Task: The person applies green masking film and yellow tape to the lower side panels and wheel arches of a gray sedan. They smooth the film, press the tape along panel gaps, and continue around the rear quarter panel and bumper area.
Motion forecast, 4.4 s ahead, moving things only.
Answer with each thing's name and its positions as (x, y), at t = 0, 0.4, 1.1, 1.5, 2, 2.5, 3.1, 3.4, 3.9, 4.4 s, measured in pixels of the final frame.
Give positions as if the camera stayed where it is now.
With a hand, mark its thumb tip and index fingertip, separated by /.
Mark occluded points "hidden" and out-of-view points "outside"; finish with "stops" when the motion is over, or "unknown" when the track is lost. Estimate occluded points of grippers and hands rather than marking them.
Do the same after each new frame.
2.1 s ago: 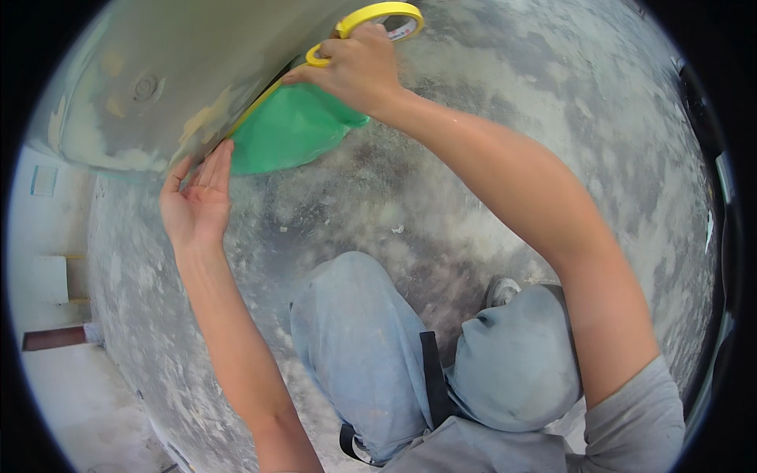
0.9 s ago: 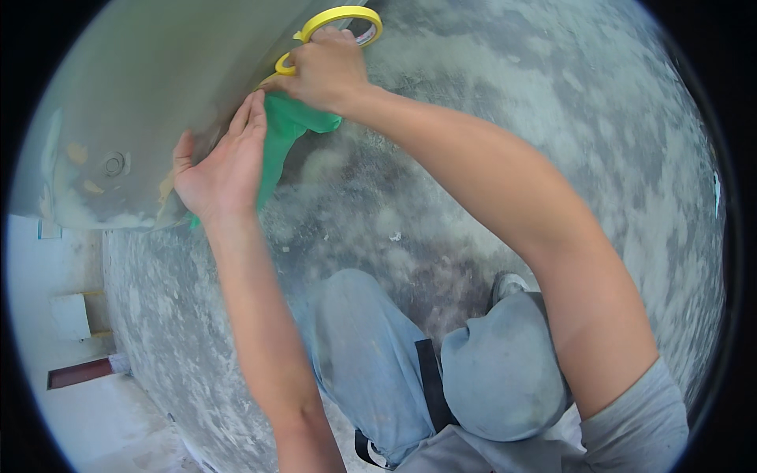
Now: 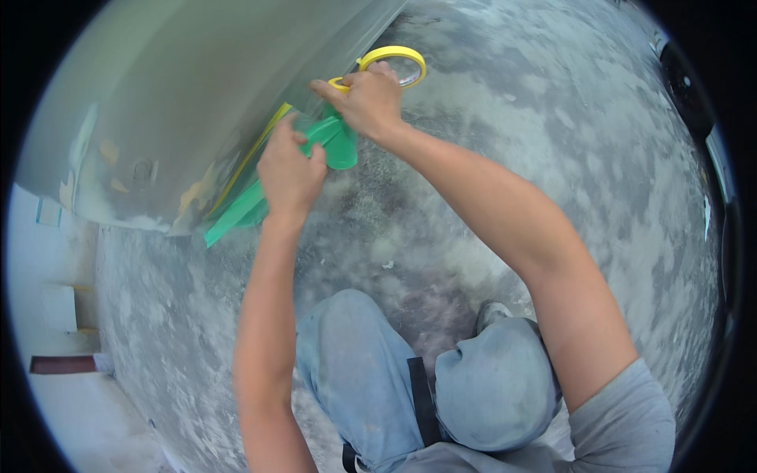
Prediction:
yellow masking tape roll: (393, 67) (383, 61) (553, 142) (538, 156) (495, 114) (364, 125) (354, 159) (330, 159) (325, 154) (336, 145)
green masking film roll: (341, 132) (341, 140) (506, 166) (499, 184) (492, 187) stops
green masking film sheet: (248, 195) (247, 188) (256, 184) (270, 181) (275, 187) (276, 188) (275, 193) (259, 198) (246, 193) (259, 188)
left hand: (310, 146)/(297, 117) (311, 122)/(311, 117) (314, 126)/(316, 117) (335, 187)/(338, 173) (343, 206)/(341, 199) (351, 208)/(350, 203) (227, 231)/(231, 230) (249, 258)/(250, 259) (218, 247)/(213, 237) (234, 242)/(231, 239)
right hand: (312, 89)/(342, 90) (311, 90)/(344, 96) (501, 144)/(522, 151) (493, 172)/(511, 171) (440, 147)/(457, 144) (310, 157)/(333, 158) (340, 160)/(343, 163) (319, 135)/(317, 138) (309, 142)/(304, 122) (301, 142)/(313, 137)

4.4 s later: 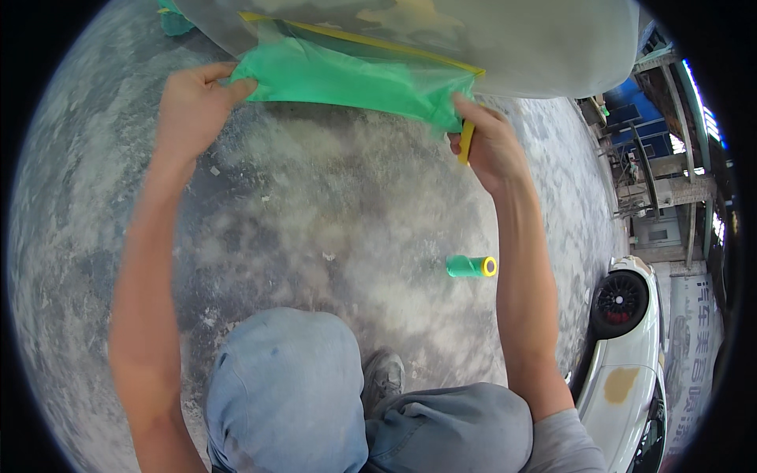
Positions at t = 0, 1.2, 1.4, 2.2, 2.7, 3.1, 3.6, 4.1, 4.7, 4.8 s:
yellow masking tape roll: (466, 141) (467, 122) (457, 127) (446, 122) (437, 129) (416, 170) (298, 111) (390, 98) hidden hidden
green masking film sheet: (355, 78) (366, 59) (359, 66) (356, 63) (350, 63) (365, 66) (365, 57) stops
left hand: (246, 94)/(240, 87) (257, 37)/(250, 42) (260, 50)/(248, 51) (243, 48)/(232, 53) (231, 47)/(208, 53) (268, 59)/(267, 50) (282, 91)/(272, 87) (277, 56)/(262, 61) (269, 76)/(251, 74) (313, 115)/(319, 71)
right hand: (449, 104)/(450, 109) (475, 92)/(480, 88) (463, 92)/(469, 91) (438, 83)/(439, 91) (431, 81)/(431, 94) (404, 133)/(416, 120) (284, 129)/(308, 68) (359, 96)/(370, 107) (358, 71)/(373, 84) (354, 69)/(368, 81)

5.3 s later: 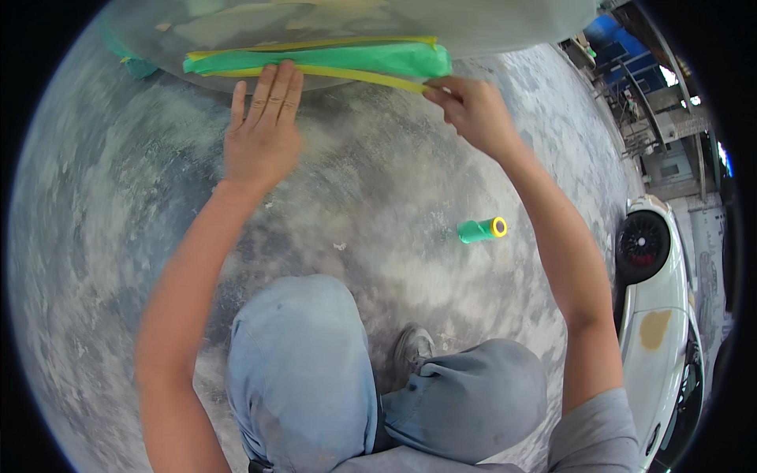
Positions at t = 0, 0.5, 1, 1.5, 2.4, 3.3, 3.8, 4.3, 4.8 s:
yellow masking tape roll: hidden hidden (406, 119) (427, 102) (432, 112) (332, 115) (294, 118) (257, 140) (238, 138)
left hand: (282, 117)/(298, 71) (353, 100)/(394, 69) (405, 111)/(387, 111) (368, 70)/(349, 76) (422, 54)/(404, 62) (230, 63)/(220, 64) (232, 56)/(225, 70) (225, 101)/(233, 117) (207, 70)/(201, 70)
right hand: (429, 92)/(428, 87) (412, 63)/(413, 65) (413, 114)/(407, 91) (401, 113)/(399, 103) (447, 72)/(438, 72) (276, 159)/(297, 100) (246, 134)/(265, 104) (246, 142)/(272, 92) (229, 99)/(231, 113)

